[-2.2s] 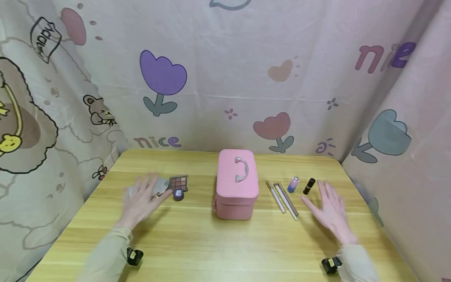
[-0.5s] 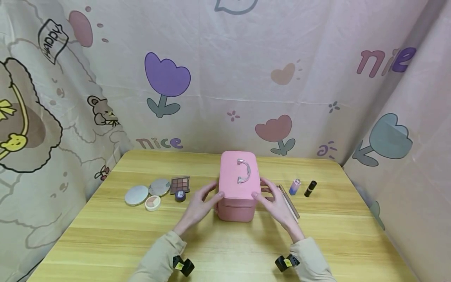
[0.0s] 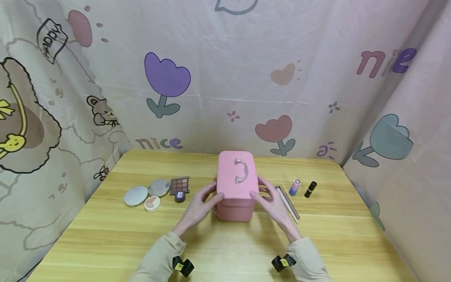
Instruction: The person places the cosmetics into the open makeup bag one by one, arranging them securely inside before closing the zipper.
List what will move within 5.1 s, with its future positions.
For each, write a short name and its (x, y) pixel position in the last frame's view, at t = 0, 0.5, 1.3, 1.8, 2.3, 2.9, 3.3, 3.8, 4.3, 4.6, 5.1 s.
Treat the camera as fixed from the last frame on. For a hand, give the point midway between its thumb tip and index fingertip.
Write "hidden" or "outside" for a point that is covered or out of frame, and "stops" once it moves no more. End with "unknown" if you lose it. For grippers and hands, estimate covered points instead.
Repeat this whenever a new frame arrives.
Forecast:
left hand: (216, 189) (214, 187) (222, 178) (239, 183) (221, 183) (212, 187) (212, 189) unknown
right hand: (251, 186) (249, 186) (259, 187) (255, 189) (265, 185) (272, 180) (277, 175) (280, 174) (282, 175) stops

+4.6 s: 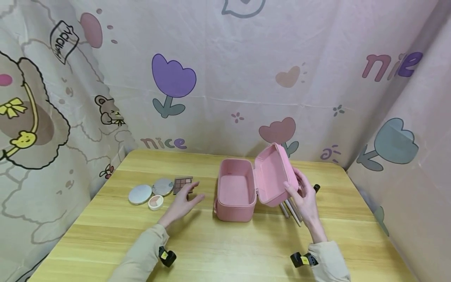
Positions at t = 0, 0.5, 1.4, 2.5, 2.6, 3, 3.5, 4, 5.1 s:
eyeshadow palette: (183, 185) (183, 185) (183, 184) (193, 169) (195, 169) (204, 165) (220, 163) (232, 166) (235, 184)
left hand: (194, 189) (173, 180) (172, 185) (182, 171) (185, 170) (195, 166) (211, 165) (223, 167) (230, 169)

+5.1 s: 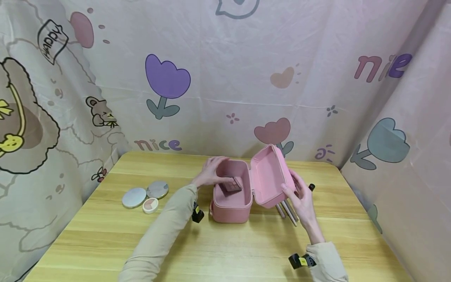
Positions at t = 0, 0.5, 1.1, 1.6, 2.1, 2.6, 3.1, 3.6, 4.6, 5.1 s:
round mirrored silver compact: (157, 190) (157, 190) (157, 190) (157, 190) (157, 190) (159, 189) (159, 188) (160, 186) (168, 177) (179, 173)
left hand: (226, 170) (223, 170) (200, 167) (167, 168) (148, 181) (153, 189) (153, 191) (154, 189) (163, 179) (175, 174)

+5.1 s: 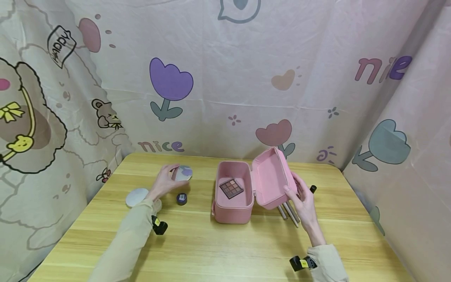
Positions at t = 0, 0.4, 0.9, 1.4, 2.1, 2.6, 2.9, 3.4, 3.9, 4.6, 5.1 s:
round mirrored silver compact: (182, 173) (190, 171) (203, 165) (216, 163) (228, 165) (234, 169) (237, 170) (236, 172) (235, 188) stops
left hand: (178, 174) (187, 171) (199, 166) (212, 164) (226, 167) (232, 170) (234, 172) (234, 173) (233, 172) (224, 168) (196, 167)

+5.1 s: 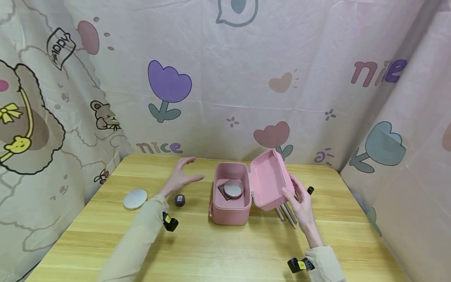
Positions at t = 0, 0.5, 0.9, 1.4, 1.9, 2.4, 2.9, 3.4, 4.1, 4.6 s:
round pale silver compact: (135, 199) (135, 199) (135, 199) (135, 199) (135, 199) (135, 198) (135, 198) (135, 195) (149, 186) (163, 181)
left hand: (194, 168) (159, 173) (138, 180) (123, 190) (124, 194) (129, 198) (130, 199) (130, 196) (145, 187) (159, 181)

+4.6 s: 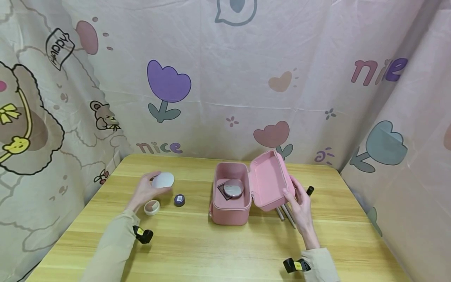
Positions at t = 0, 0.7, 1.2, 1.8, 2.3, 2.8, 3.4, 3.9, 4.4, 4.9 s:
round pale silver compact: (163, 181) (186, 174) (205, 173) (218, 171) (228, 173) (233, 176) (235, 175) (234, 183) stops
left hand: (159, 181) (183, 175) (203, 174) (216, 173) (226, 175) (231, 177) (233, 176) (231, 174) (224, 170) (195, 171)

